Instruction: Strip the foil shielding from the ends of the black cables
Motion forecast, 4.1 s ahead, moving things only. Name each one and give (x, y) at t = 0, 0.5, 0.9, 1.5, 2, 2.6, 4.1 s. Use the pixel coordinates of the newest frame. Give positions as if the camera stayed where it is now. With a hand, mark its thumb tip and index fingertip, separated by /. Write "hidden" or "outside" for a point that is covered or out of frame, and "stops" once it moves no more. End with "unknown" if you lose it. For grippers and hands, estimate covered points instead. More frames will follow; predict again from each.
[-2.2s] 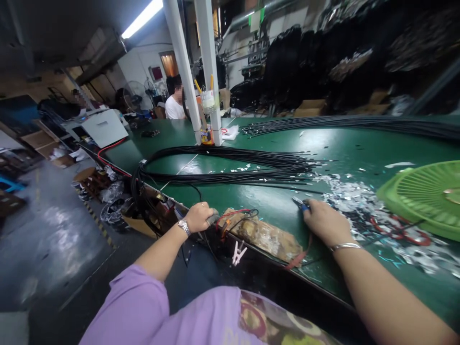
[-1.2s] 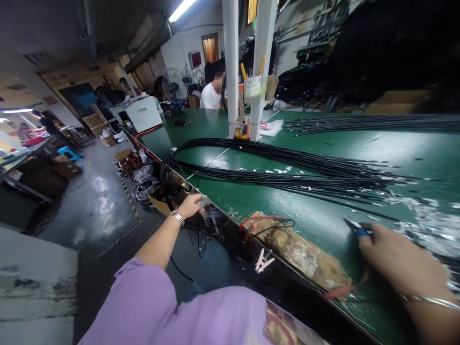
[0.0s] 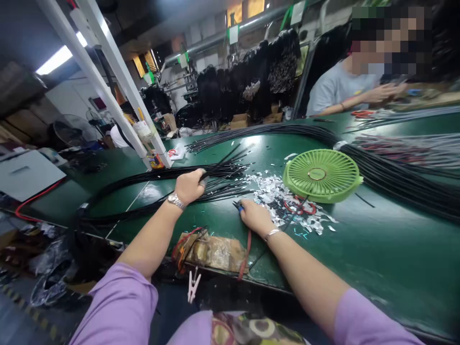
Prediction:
small snips with red strap: (241, 206) (241, 204) (247, 196) (243, 202) (235, 207) (236, 208) (241, 203)
small bunch of black cables: (203, 176) (218, 194) (217, 197) (219, 197) (217, 201) (220, 202) (221, 204)
left hand: (205, 182)/(206, 177) (228, 196)/(224, 208) (227, 199)/(222, 212) (232, 199)/(226, 209) (222, 202)/(221, 205) (221, 204)/(222, 203) (234, 211)/(229, 215)
right hand: (242, 208)/(238, 205) (235, 207)/(237, 209) (237, 196)/(242, 199) (233, 204)/(231, 203) (228, 206)/(232, 214) (227, 204)/(235, 216) (228, 205)/(234, 211)

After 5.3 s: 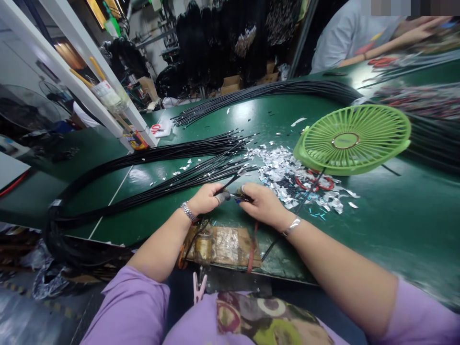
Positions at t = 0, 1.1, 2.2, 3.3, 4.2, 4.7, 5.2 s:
small snips with red strap: (245, 197) (246, 191) (250, 186) (250, 188) (248, 191) (251, 190) (251, 188)
left hand: (233, 196)/(228, 200) (235, 191)/(225, 195) (242, 196)/(229, 191) (239, 193)/(227, 194) (237, 193)/(227, 193) (235, 194)/(230, 195) (233, 194)/(227, 189)
right hand: (240, 200)/(245, 203) (237, 192)/(239, 194) (233, 190)/(240, 190) (234, 197)/(238, 194) (231, 195)/(233, 191) (231, 195)/(234, 195) (232, 195)/(238, 193)

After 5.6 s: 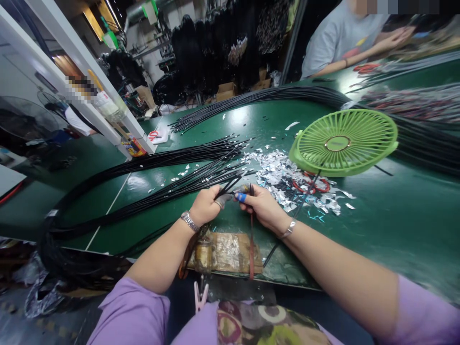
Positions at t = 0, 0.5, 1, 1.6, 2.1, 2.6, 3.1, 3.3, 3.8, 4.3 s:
small snips with red strap: (251, 193) (252, 192) (255, 192) (256, 192) (248, 196) (249, 197) (246, 196) (246, 195) (248, 193) (241, 203)
small bunch of black cables: (221, 193) (220, 192) (220, 192) (221, 195) (219, 192) (222, 197) (218, 191) (221, 192) (215, 193) (142, 301)
left hand: (230, 196)/(227, 200) (238, 195)/(227, 200) (230, 196)/(224, 200) (231, 199)/(224, 202) (237, 196)/(224, 201) (239, 204)/(229, 206) (233, 194)/(226, 198) (234, 197)/(227, 202) (231, 201)/(222, 204) (173, 310)/(175, 294)
right hand: (232, 197)/(238, 196) (235, 197)/(238, 192) (236, 193)/(240, 181) (240, 191)/(242, 183) (229, 198)/(235, 201) (236, 207)/(240, 206) (230, 202)/(232, 194) (231, 201)/(235, 199) (231, 199)/(236, 199) (228, 213)/(230, 210)

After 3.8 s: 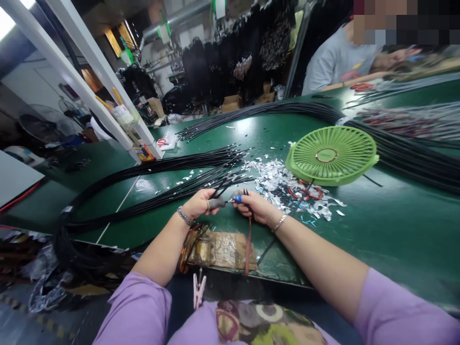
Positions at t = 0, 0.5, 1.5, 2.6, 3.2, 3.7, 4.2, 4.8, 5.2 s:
small snips with red strap: (246, 196) (239, 205) (213, 299) (218, 297) (245, 257) (245, 195) (243, 199) (240, 202) (238, 218)
small bunch of black cables: (216, 196) (149, 280) (174, 297) (182, 298) (159, 256) (209, 191) (216, 200) (214, 199) (207, 197)
left hand: (229, 202)/(222, 205) (175, 286)/(177, 279) (189, 313)/(189, 306) (198, 320)/(196, 314) (175, 263)/(183, 266) (222, 193)/(217, 202) (230, 203)/(223, 207) (228, 199)/(220, 205) (210, 199)/(210, 198)
right hand: (230, 201)/(235, 202) (227, 213)/(230, 212) (196, 279)/(207, 290) (202, 270)/(212, 290) (226, 269)/(230, 269) (228, 191)/(230, 195) (227, 197)/(230, 203) (228, 204)/(230, 208) (223, 210)/(222, 210)

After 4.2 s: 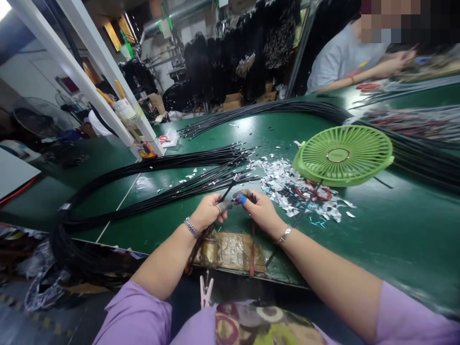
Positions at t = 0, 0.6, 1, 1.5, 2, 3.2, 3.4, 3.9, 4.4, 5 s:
small snips with red strap: (251, 198) (247, 201) (245, 218) (249, 218) (248, 218) (245, 204) (249, 198) (243, 202) (247, 202) (249, 210)
small bunch of black cables: (223, 198) (220, 198) (213, 196) (227, 206) (228, 206) (215, 197) (219, 200) (222, 204) stops
left hand: (238, 202)/(230, 206) (236, 198)/(226, 204) (216, 197)/(216, 197) (217, 208)/(223, 202) (218, 209)/(223, 203) (231, 197)/(224, 206) (236, 205)/(227, 208) (235, 211)/(230, 213) (230, 210)/(226, 214) (224, 211)/(226, 213)
right hand: (235, 196)/(237, 202) (235, 204)/(237, 207) (230, 210)/(228, 209) (233, 212)/(237, 214) (232, 212)/(237, 216) (231, 206)/(238, 211) (236, 199)/(240, 201) (231, 205)/(237, 207) (237, 207)/(242, 209) (241, 208)/(241, 211)

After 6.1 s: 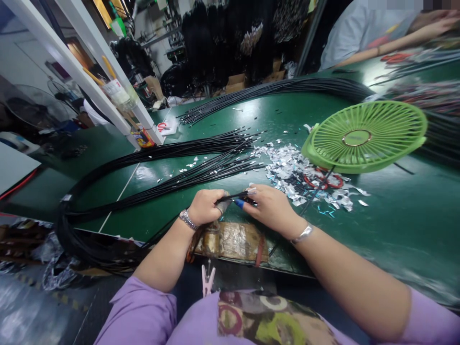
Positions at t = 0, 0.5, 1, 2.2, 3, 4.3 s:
small snips with red strap: (250, 200) (248, 197) (249, 193) (255, 191) stops
small bunch of black cables: (226, 198) (221, 192) (222, 191) (216, 185) (220, 192) (225, 193)
left hand: (226, 202)/(228, 204) (236, 197)/(226, 202) (236, 197)/(228, 202) (230, 188)/(222, 194) (234, 196)/(227, 199) (231, 199)/(227, 201)
right hand: (239, 199)/(244, 201) (239, 196)/(246, 201) (237, 198)/(234, 191) (241, 193)/(240, 193) (234, 193)/(239, 199) (235, 193)/(238, 190)

